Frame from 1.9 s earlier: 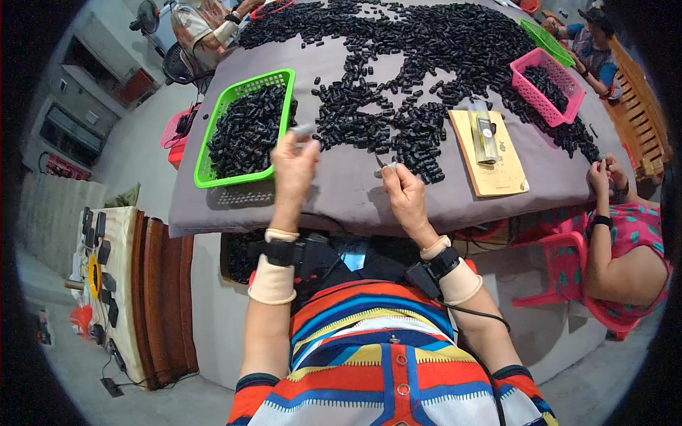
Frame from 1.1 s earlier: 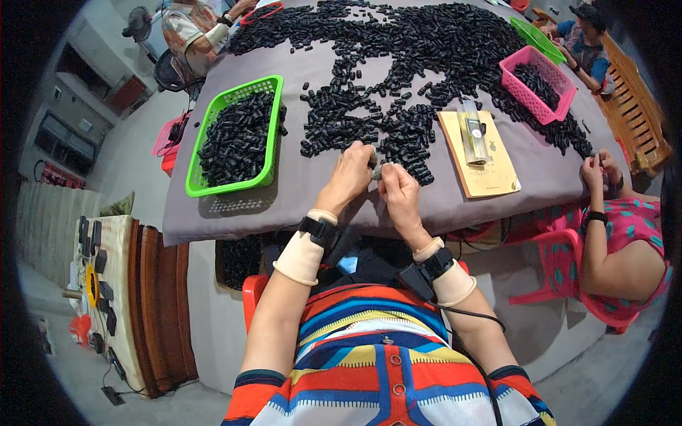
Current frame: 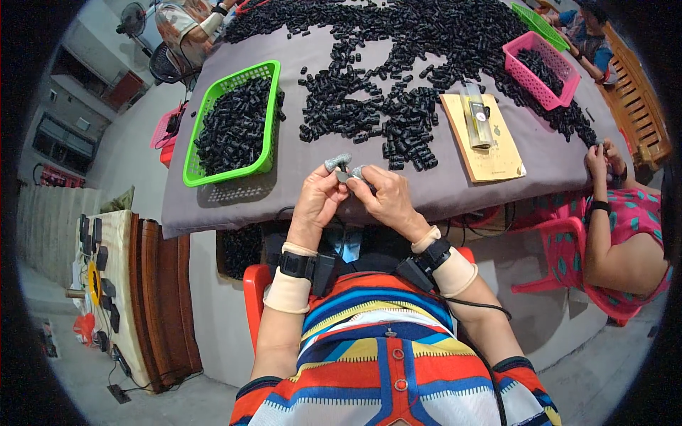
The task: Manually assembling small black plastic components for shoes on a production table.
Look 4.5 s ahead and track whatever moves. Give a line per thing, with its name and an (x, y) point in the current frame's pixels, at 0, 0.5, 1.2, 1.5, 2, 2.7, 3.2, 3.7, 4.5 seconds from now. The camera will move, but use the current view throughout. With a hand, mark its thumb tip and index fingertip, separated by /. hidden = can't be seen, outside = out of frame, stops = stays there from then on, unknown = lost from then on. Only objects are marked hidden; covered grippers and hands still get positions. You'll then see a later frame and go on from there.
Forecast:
small metal trimming blade: (348, 173) (349, 172) (347, 171) (347, 171) (347, 171) (346, 171) (347, 171) (346, 171) (355, 158)
right hand: (352, 181)/(364, 183) (352, 180)/(364, 182) (348, 181)/(360, 182) (348, 180)/(359, 181) (349, 181)/(361, 183) (347, 180)/(360, 182) (349, 179)/(361, 182) (349, 180)/(360, 182) (360, 165)/(371, 176)

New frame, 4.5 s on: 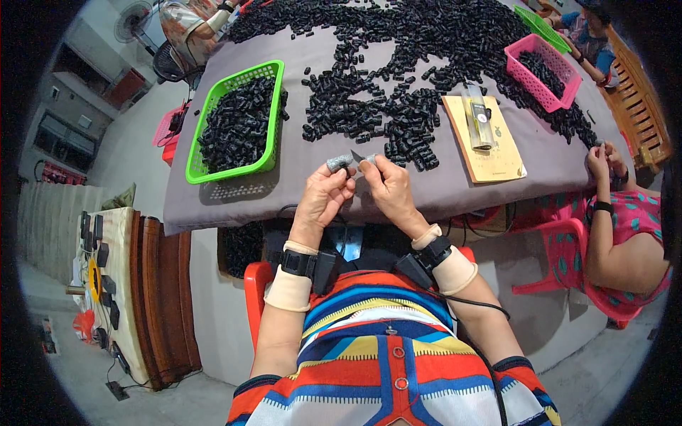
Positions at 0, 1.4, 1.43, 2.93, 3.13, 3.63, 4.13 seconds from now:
small metal trimming blade: (357, 158) (371, 146) (371, 145) (349, 173) stops
left hand: (342, 170)/(346, 162) (257, 122)/(252, 107) (266, 124)/(263, 107) (339, 168)/(344, 155) (339, 169)/(344, 157) stops
right hand: (362, 164)/(372, 175) (376, 152)/(380, 172) (376, 152)/(380, 172) (353, 178)/(365, 182) stops

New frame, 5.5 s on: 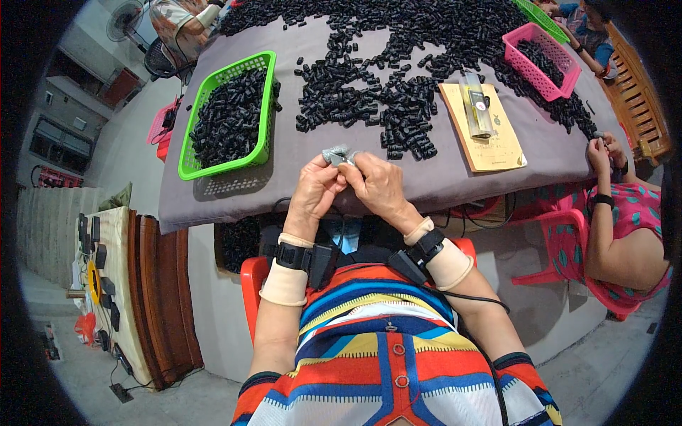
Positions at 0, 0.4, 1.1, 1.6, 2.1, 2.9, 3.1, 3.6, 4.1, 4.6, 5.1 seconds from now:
left hand: (338, 162)/(343, 151) (336, 163)/(340, 150) (334, 163)/(341, 152) (335, 164)/(341, 153) (332, 161)/(337, 148) (76, 216)/(87, 171) unknown
right hand: (341, 168)/(355, 170) (344, 171)/(358, 174) (344, 170)/(357, 172) (344, 171)/(358, 172) (353, 162)/(367, 170) (355, 159)/(364, 167) (354, 160)/(367, 169) (350, 165)/(363, 171) (345, 166)/(359, 172) (348, 166)/(361, 171) (340, 169)/(356, 173)

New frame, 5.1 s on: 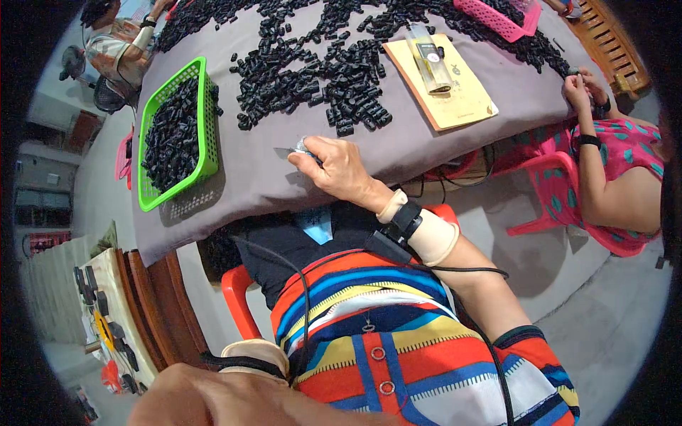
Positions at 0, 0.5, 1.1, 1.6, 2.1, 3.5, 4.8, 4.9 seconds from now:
small metal trimming blade: (283, 152) (295, 142) (323, 114) (348, 92) (307, 137) (305, 134) (301, 148) (301, 148)
right hand: (292, 159)/(311, 158) (304, 147)/(322, 151) (362, 92)/(363, 113) (351, 100)/(355, 118) (315, 142)/(330, 147) (312, 141)/(325, 145) (309, 152)/(322, 151) (308, 153)/(321, 152)

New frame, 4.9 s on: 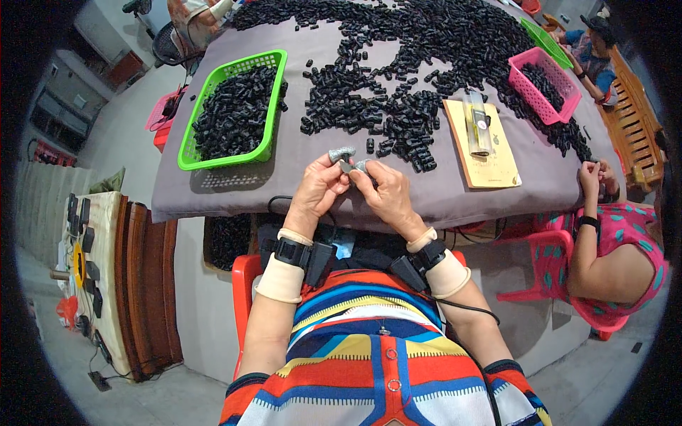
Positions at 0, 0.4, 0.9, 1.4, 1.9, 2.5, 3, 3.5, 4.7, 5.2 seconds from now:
small metal trimming blade: (351, 167) (351, 166) (351, 166) (350, 166) (350, 165) (350, 164) (350, 165) (347, 165) (390, 141) (363, 151)
small black plastic component: (370, 146) (370, 146) (370, 146) (370, 146) (370, 146) (370, 146) (370, 146) (370, 146) (371, 141) (356, 162)
left hand: (341, 162)/(348, 152) (341, 163)/(347, 153) (342, 166)/(347, 154) (343, 166)/(346, 156) (343, 164)/(347, 154) (342, 164)/(347, 156) (343, 166)/(346, 155) (344, 165)/(346, 154) (371, 142)/(363, 140) (355, 162)/(355, 156)

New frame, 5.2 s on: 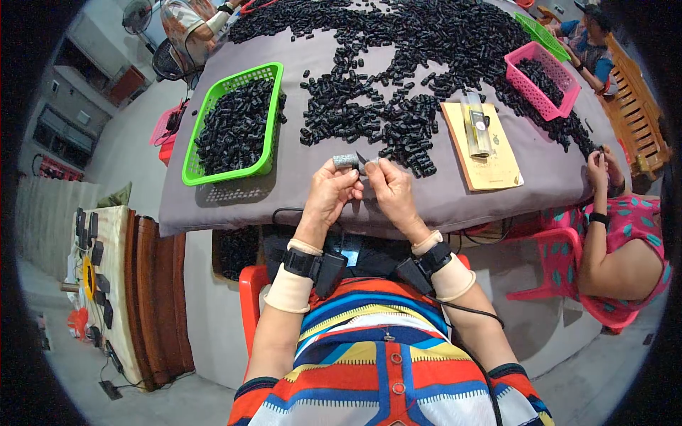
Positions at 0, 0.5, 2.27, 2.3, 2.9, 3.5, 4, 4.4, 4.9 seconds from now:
small metal trimming blade: (362, 160) (355, 167) (352, 177) stops
left hand: (355, 171)/(355, 164) (341, 168)/(349, 159) (340, 170)/(346, 158) stops
right hand: (368, 165)/(372, 175) (363, 173)/(374, 182) (356, 182)/(369, 185) (356, 182)/(368, 185) (354, 183)/(365, 186) (353, 183)/(365, 185) stops

